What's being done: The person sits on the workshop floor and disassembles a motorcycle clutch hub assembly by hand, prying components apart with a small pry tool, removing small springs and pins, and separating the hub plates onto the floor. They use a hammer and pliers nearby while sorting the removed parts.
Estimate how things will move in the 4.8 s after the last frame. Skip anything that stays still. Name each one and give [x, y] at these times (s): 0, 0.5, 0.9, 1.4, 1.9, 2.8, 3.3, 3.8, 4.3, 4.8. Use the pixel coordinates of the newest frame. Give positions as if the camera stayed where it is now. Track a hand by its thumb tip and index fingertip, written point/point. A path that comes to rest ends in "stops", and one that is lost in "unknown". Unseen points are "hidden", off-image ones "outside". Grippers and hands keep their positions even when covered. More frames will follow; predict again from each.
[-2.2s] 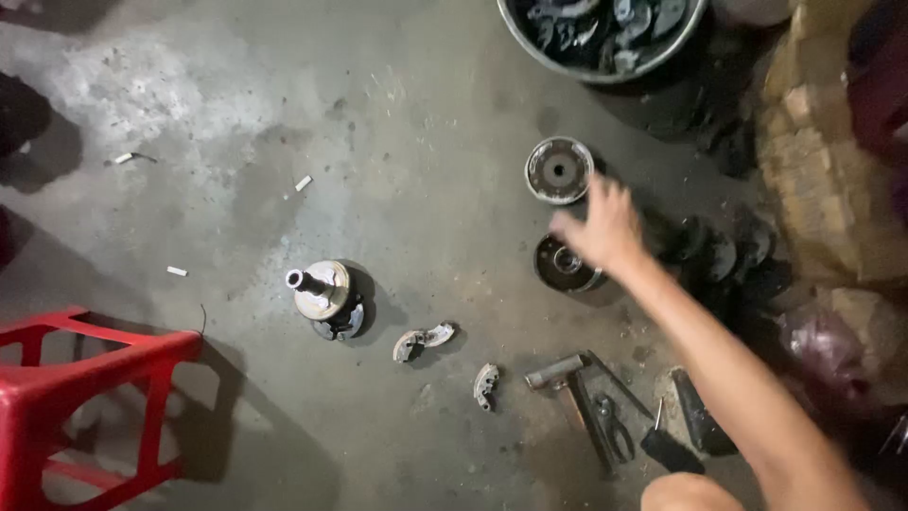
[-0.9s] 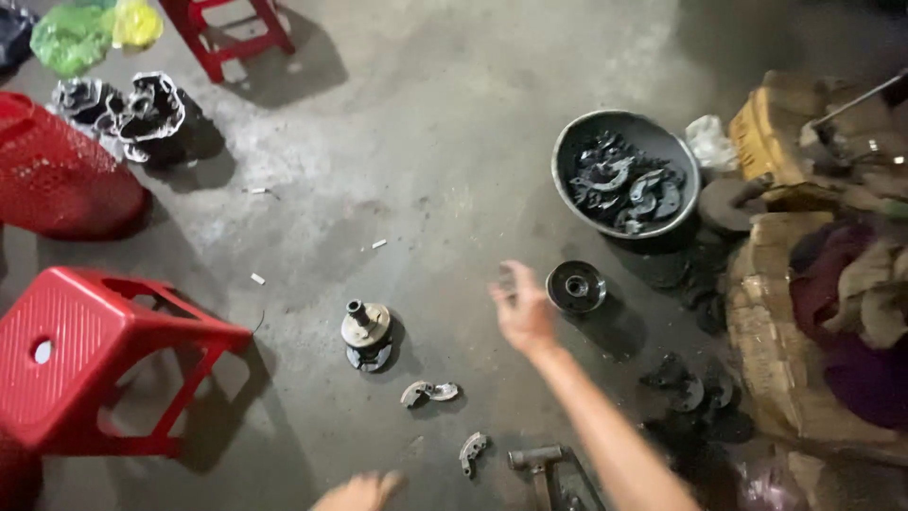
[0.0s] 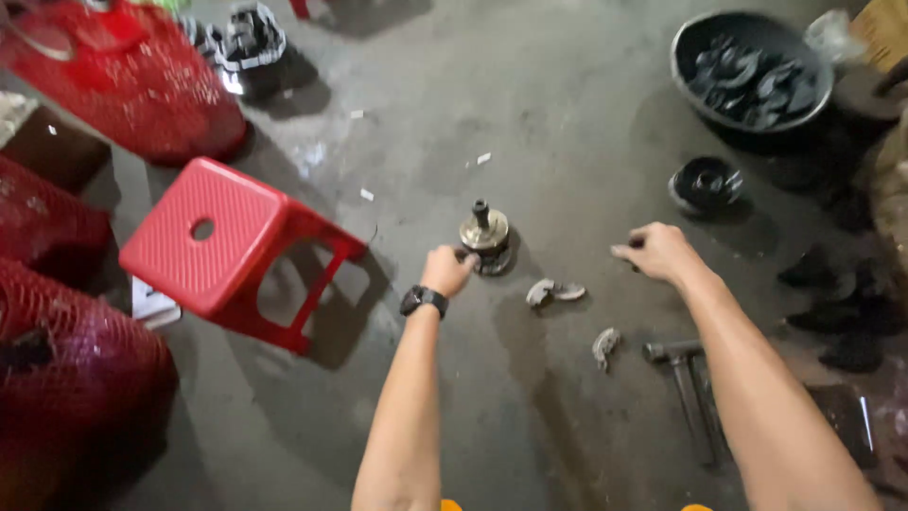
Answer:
dark round clutch hub assembly: [490, 257] [490, 257] [475, 246] [486, 233] [480, 232] [486, 296] stops
silver pulley disc with shaft: [484, 229] [484, 229] [471, 215] [523, 185] [549, 196] stops
curved gray clutch shoe: [569, 292] [569, 292] [569, 292] [569, 292] [569, 292] [564, 254] [607, 282] [612, 279] [612, 279] hidden
curved gray clutch shoe: [606, 346] [606, 346] [606, 346] [606, 346] [606, 346] [606, 346] [606, 346] [568, 325] [630, 260] [618, 271]
left hand: [477, 263]/[469, 261] [474, 260]/[453, 252] [492, 262]/[457, 246] [497, 259]/[463, 243] [488, 260]/[473, 215] [490, 267]/[471, 248] [497, 261]/[479, 244] [511, 256]/[493, 238] [496, 263]/[478, 248] [499, 265]/[483, 251]
right hand: [617, 251]/[629, 252] [540, 254]/[546, 244] [466, 214]/[486, 195] [523, 190]/[530, 187] [599, 243]/[615, 227] [577, 260]/[572, 251] [614, 283]/[614, 277] [560, 341]/[578, 319] [631, 274]/[637, 252] [573, 287]/[567, 261]

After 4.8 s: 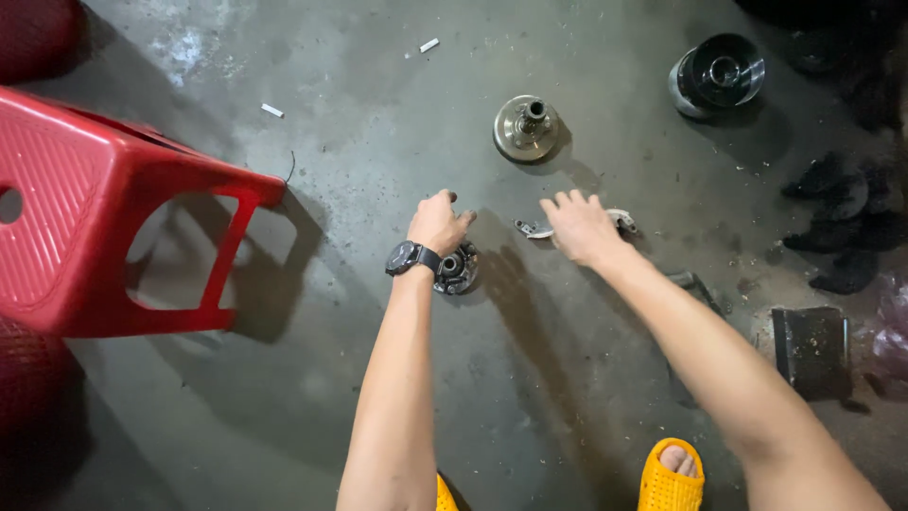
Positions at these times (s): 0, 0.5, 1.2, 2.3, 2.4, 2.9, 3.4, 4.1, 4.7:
dark round clutch hub assembly: [454, 267] [454, 267] [454, 267] [454, 267] [454, 267] [454, 267] [454, 267] [474, 275] [510, 300]
curved gray clutch shoe: [535, 231] [562, 227] [599, 221] [606, 177] stops
small black-handled pry tool: [750, 377] [750, 377] [750, 377] [750, 377] [750, 377] [704, 352] [567, 329] [572, 339] [558, 322]
left hand: [471, 215]/[450, 197] [468, 213]/[447, 196] [474, 210]/[453, 194] [721, 169]/[725, 115] [678, 182]/[701, 124] [451, 208]/[432, 191] [406, 270]/[387, 237] [493, 307]/[463, 247] [494, 322]/[503, 267]
right hand: [558, 234]/[550, 204] [543, 270]/[516, 249] [617, 226]/[611, 198] [731, 207]/[744, 164] [768, 276]/[781, 221] [691, 366]/[703, 344] [569, 316]/[558, 322] [555, 340]/[552, 310] [545, 325]/[541, 301]

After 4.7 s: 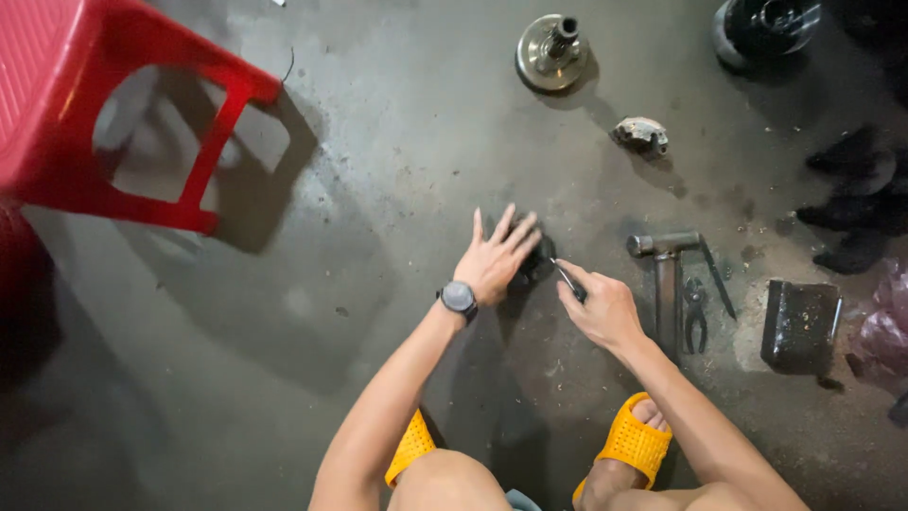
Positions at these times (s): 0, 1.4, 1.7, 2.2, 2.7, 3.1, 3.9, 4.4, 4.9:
dark round clutch hub assembly: [529, 257] [524, 238] [528, 240] [532, 231] [529, 232] [528, 238] [530, 236] [532, 231] [533, 228]
small black-handled pry tool: [572, 284] [553, 284] [551, 277] hidden hidden hidden hidden hidden [574, 257]
left hand: [505, 273]/[524, 221] [525, 277]/[522, 267] [525, 279]/[525, 269] [530, 267]/[526, 261] [528, 260]/[522, 255] [489, 216]/[485, 208] [524, 240]/[501, 200] [543, 265]/[520, 199] [529, 268]/[521, 199]
right hand: [560, 287]/[560, 262] [551, 278]/[546, 269] [547, 276]/[544, 269] [564, 283]/[538, 262] [573, 274]/[574, 261] [580, 272]/[587, 272] [592, 264]/[592, 265] [589, 265]/[593, 254] [570, 255]/[565, 245]

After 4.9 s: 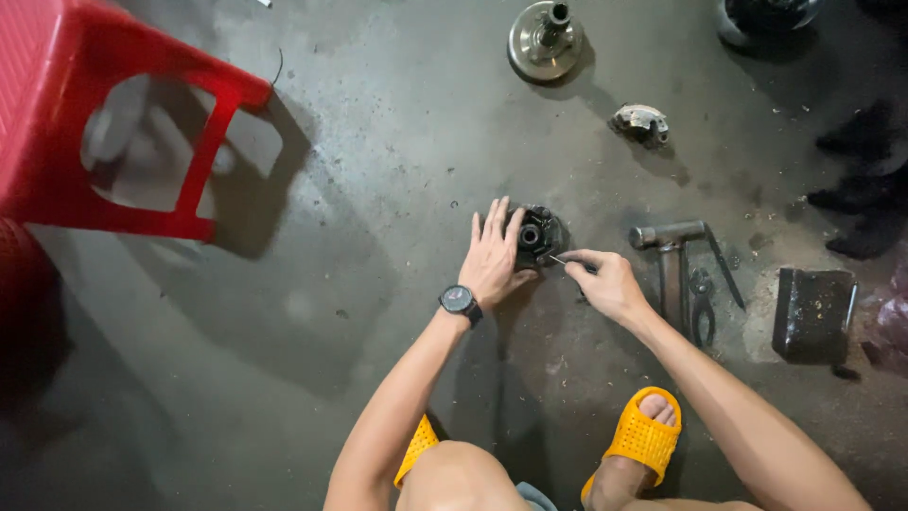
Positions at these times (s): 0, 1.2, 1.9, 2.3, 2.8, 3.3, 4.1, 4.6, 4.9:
small black-handled pry tool: [575, 270] [567, 274] [555, 269] [550, 263] [580, 287] [571, 281] [604, 265] [606, 273] [584, 270]
left hand: [529, 278]/[518, 207] [528, 271]/[524, 255] [529, 269]/[525, 255] [529, 270]/[523, 253] [491, 278]/[486, 259] [530, 272]/[509, 212] [531, 285]/[490, 232] [532, 263]/[547, 211] [523, 272]/[512, 215]
right hand: [571, 265]/[566, 254] [561, 269]/[555, 261] [554, 265]/[549, 261] [550, 269]/[546, 261] [569, 289]/[564, 269] [560, 284]/[552, 263] [588, 262]/[590, 245] [588, 270]/[592, 255] [576, 264]/[572, 254]

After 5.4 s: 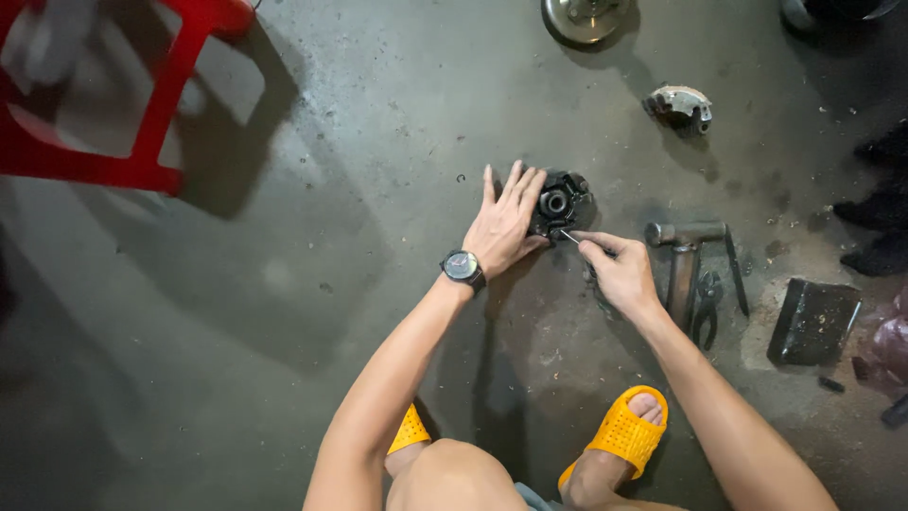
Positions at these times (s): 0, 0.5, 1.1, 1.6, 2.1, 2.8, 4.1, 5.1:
small black-handled pry tool: [590, 250] [584, 245] [572, 233] [588, 238] [605, 243] hidden [598, 261] [578, 242]
left hand: [544, 245]/[536, 172] [546, 243]/[544, 228] [544, 237]/[545, 229] [551, 236]/[549, 224] [549, 224]/[547, 217] [437, 183]/[439, 172] [540, 255]/[543, 200] [546, 242]/[544, 235]
right hand: [583, 246]/[578, 234] [577, 241]/[572, 230] [570, 241]/[568, 232] [594, 250]/[562, 224] [590, 242]/[588, 226] [596, 253]/[594, 251] [584, 250]/[582, 236] [572, 239]/[570, 228]

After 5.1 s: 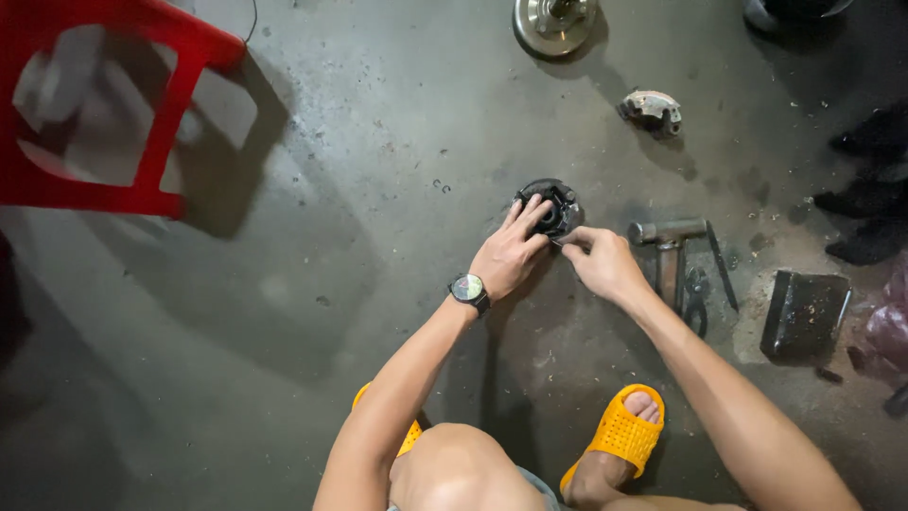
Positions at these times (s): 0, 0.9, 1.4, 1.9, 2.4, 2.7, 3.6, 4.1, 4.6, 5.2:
dark round clutch hub assembly: [548, 212] [548, 207] [543, 211] [536, 229] [536, 229] [536, 229] [531, 240] [525, 237] [521, 230] [514, 228]
small black-handled pry tool: [572, 248] [591, 271] [604, 286] [711, 219] [737, 248] stops
metal hammer: [668, 253] [668, 253] [668, 253] [668, 253] [656, 262] [654, 261] [556, 258] [638, 220] [628, 210] [628, 210]
left hand: [542, 251]/[540, 244] [548, 245]/[548, 234] [542, 240]/[539, 234] [449, 221]/[444, 216] [428, 194]/[420, 192] [523, 256]/[501, 191] [542, 280]/[522, 207] [521, 276]/[495, 206] [469, 249]/[464, 234] [481, 203]/[477, 199]
right hand: [568, 247]/[565, 237] [590, 256]/[557, 234] [591, 284]/[590, 265] [701, 226]/[715, 213] [632, 295]/[666, 274] [642, 293]/[665, 278] [564, 298]/[575, 254] [633, 259]/[655, 224] [563, 215]/[570, 208] [520, 250]/[525, 240]

